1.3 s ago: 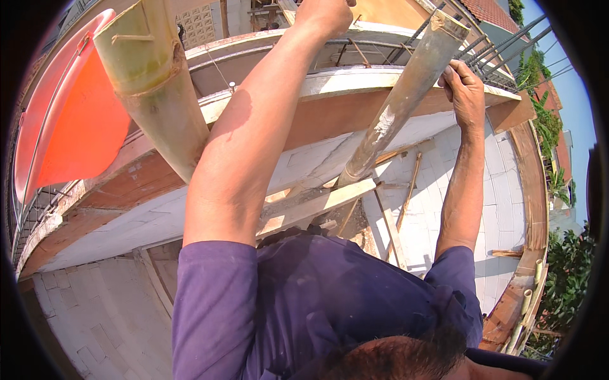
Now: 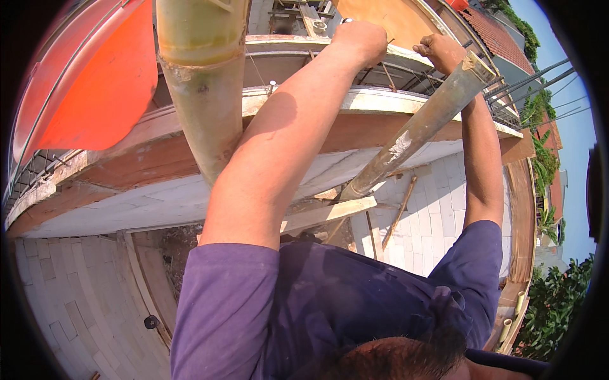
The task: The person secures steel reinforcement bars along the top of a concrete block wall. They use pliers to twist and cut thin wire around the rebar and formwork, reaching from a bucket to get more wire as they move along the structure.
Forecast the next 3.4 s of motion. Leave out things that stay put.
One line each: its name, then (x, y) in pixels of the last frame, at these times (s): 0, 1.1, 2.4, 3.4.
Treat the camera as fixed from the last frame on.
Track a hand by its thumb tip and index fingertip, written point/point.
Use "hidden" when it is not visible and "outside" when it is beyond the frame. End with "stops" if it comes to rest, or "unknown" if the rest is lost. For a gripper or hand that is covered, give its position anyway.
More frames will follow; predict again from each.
metal pliers: (347, 22) (354, 23) hidden (310, 13)
thin tie wire: (407, 47) (394, 41) (425, 53) (396, 44)
left hand: (370, 48)/(372, 45) (374, 52)/(373, 52) (424, 66)/(416, 61) (357, 4)/(350, 11)
right hand: (414, 45)/(424, 49) (401, 35)/(409, 37) (451, 15)/(436, 6) (399, 40)/(397, 42)

